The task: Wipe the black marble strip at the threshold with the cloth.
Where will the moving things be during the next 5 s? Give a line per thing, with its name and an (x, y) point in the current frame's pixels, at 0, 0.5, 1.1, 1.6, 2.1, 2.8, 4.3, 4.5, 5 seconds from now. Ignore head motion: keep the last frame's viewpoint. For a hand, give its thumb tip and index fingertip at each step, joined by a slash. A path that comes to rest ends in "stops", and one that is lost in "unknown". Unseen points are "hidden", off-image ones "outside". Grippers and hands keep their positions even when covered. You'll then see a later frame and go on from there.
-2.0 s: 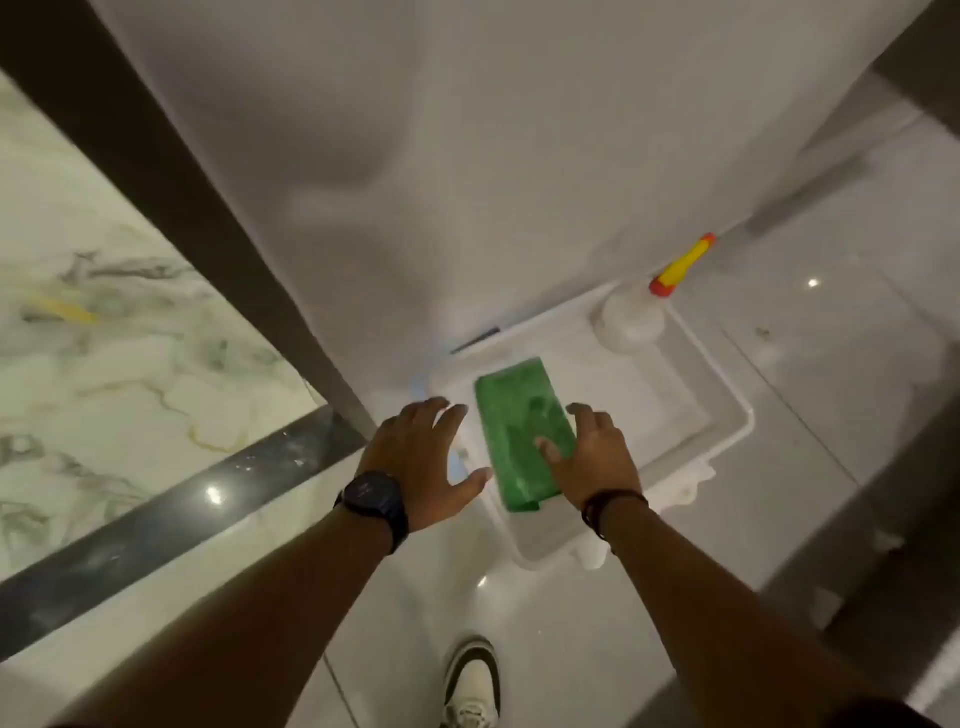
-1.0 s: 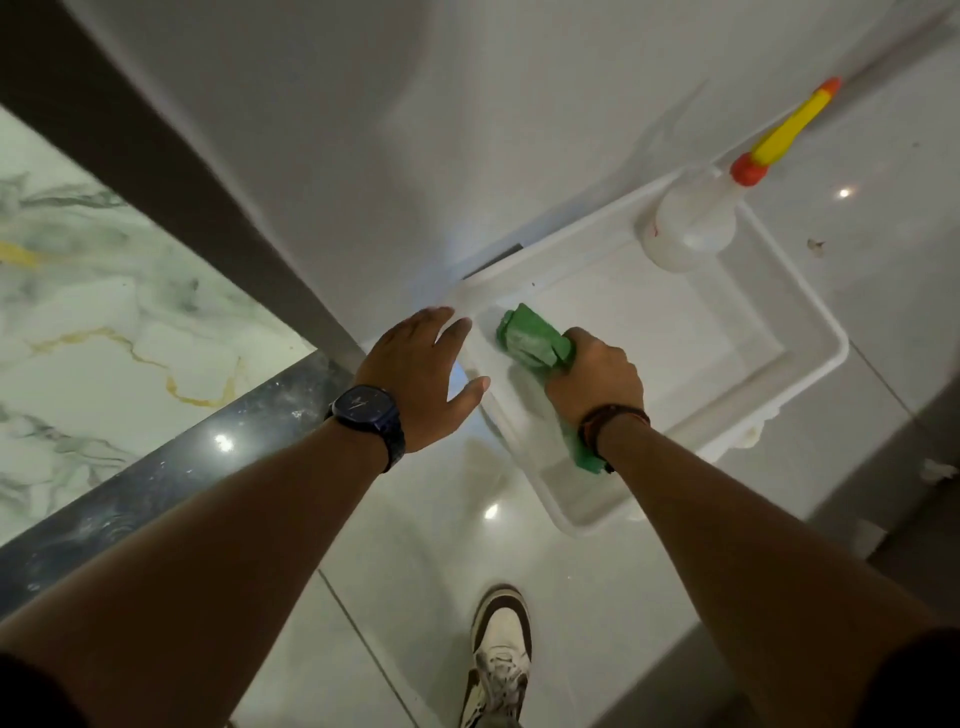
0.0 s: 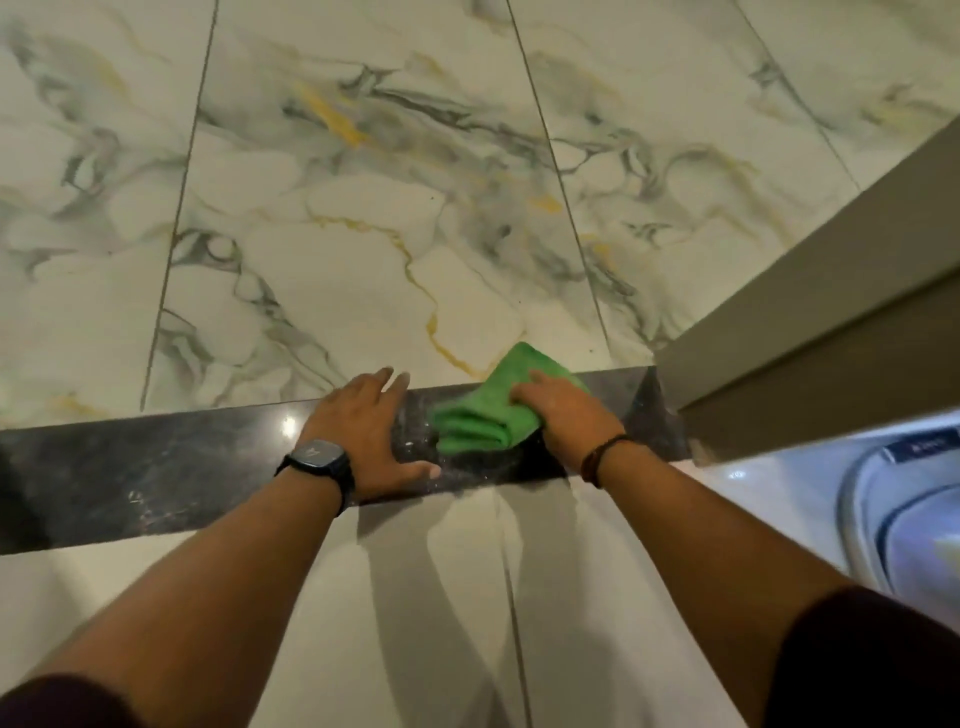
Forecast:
green cloth: (506, 402) (526, 433) (571, 434) (600, 454) (537, 463) (512, 452) (395, 446) (399, 487) (361, 455)
left hand: (439, 468)/(407, 367) (456, 492)/(412, 391) (454, 494)/(410, 395) (454, 493)/(409, 393) (456, 492)/(409, 393) (450, 500)/(407, 390) (335, 543)/(278, 411) (315, 544)/(258, 410) (306, 553)/(249, 419)
right hand: (540, 423)/(512, 396) (501, 403)/(542, 368) (534, 421)/(558, 375) (553, 457)/(574, 391) (486, 464)/(504, 396) (462, 448)/(484, 383) (340, 441)/(366, 380) (356, 504)/(348, 436) (303, 450)/(332, 387)

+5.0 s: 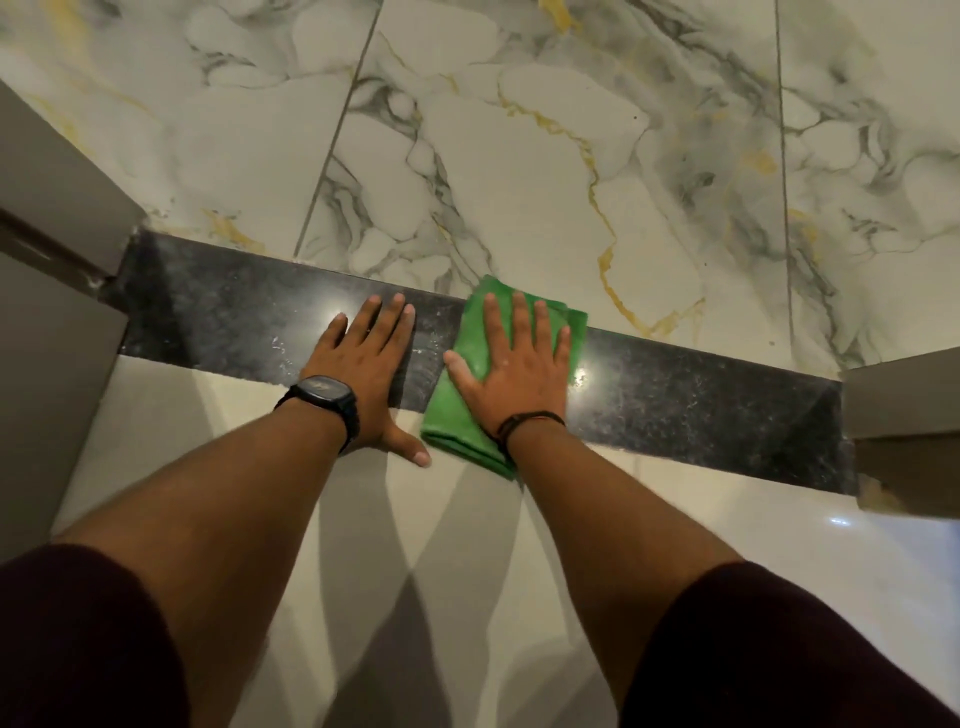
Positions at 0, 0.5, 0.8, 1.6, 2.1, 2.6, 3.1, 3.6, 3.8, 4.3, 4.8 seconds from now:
green cloth: (502, 377) (526, 399) (415, 377) (315, 375) (246, 334) (307, 343) (437, 372) (517, 422) (512, 392) (665, 446) (717, 456)
left hand: (436, 459)/(405, 301) (384, 446)/(338, 289) (349, 447)/(302, 292) (273, 439)/(195, 294) (267, 450)/(120, 298) (268, 449)/(169, 302) (332, 455)/(282, 297) (367, 468)/(317, 310) (413, 469)/(376, 318) (520, 447)/(466, 324) (568, 440)/(509, 332)
right hand: (453, 352)/(494, 295) (469, 384)/(496, 319) (355, 369)/(379, 299) (261, 393)/(247, 319) (182, 348)/(179, 278) (238, 346)/(252, 277) (380, 360)/(401, 295) (465, 422)/(468, 349) (458, 369)/(494, 309) (616, 419)/(654, 363) (676, 420)/(720, 373)

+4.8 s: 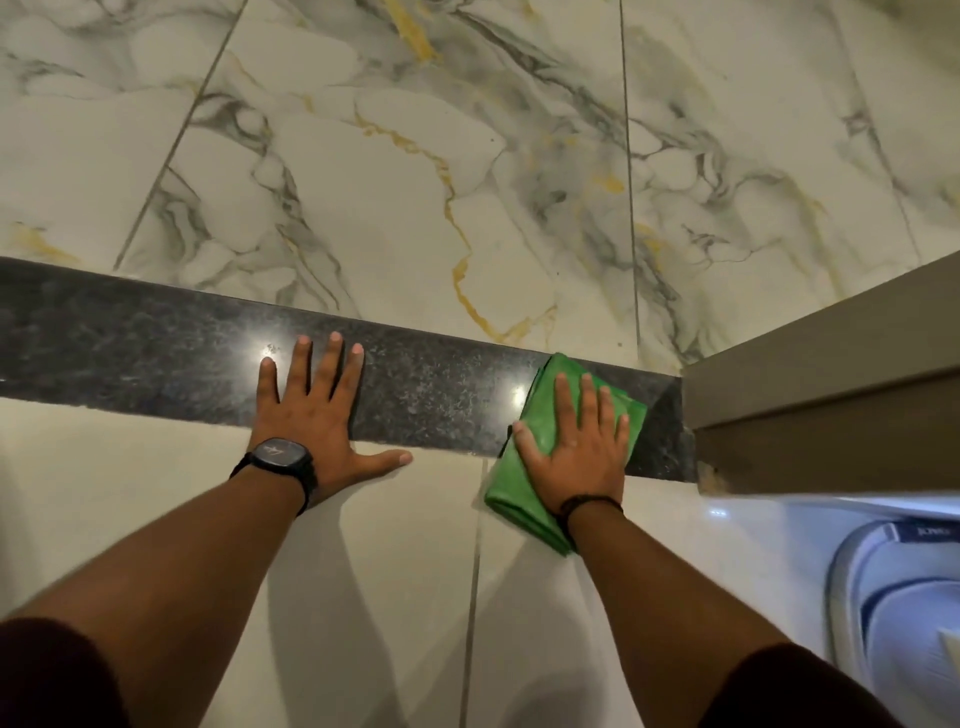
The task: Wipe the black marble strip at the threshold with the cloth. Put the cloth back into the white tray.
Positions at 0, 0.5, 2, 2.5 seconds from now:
green cloth: (564, 453) (579, 457) (635, 422) hidden
left hand: (407, 446)/(351, 341) (438, 458)/(393, 348) (532, 426)/(495, 318) unknown
right hand: (523, 421)/(567, 373) (531, 435)/(565, 379) (641, 379)/(657, 359) unknown

